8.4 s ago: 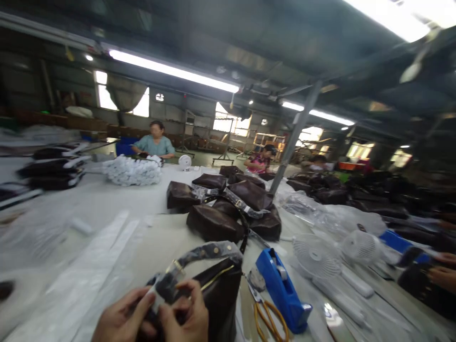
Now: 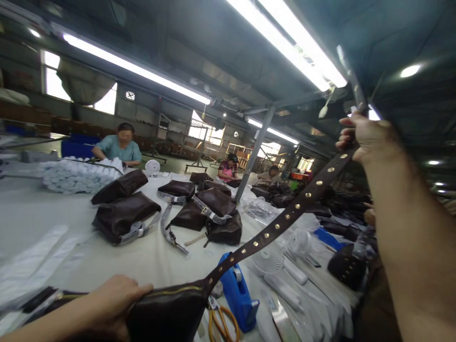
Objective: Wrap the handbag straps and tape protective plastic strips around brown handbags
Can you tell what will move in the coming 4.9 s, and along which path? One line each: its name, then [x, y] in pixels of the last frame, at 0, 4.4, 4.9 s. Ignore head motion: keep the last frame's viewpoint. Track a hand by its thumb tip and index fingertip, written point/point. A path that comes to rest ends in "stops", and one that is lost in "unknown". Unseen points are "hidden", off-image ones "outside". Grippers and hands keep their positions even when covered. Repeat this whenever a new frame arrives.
brown handbag with studded strap: [146, 314] outside outside
right hand: [353, 109]/[341, 127] outside outside

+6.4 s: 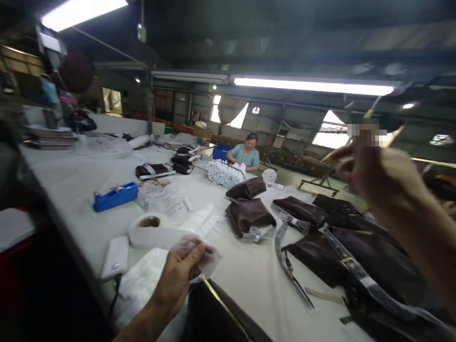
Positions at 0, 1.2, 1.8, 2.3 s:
brown handbag with studded strap: hidden [204, 314] [206, 304] [204, 301]
clear plastic sleeve strip: [196, 249] [189, 260] [185, 256] [195, 262]
left hand: [205, 245]/[205, 246] [199, 263]/[202, 278] [188, 248]/[190, 270] [200, 256]/[200, 277]

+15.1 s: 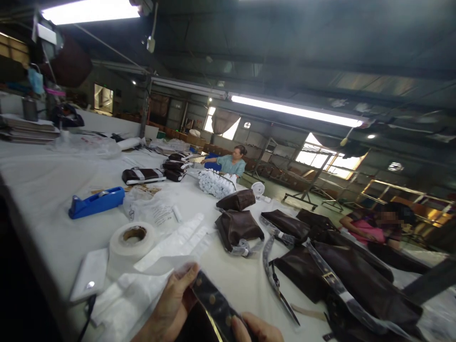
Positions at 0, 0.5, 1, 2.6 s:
brown handbag with studded strap: [207, 321] [217, 330] [215, 330] [196, 318]
clear plastic sleeve strip: [212, 300] [215, 301] [227, 293] [180, 276]
left hand: [201, 263]/[200, 269] [209, 266]/[208, 274] [214, 252]/[213, 262] unknown

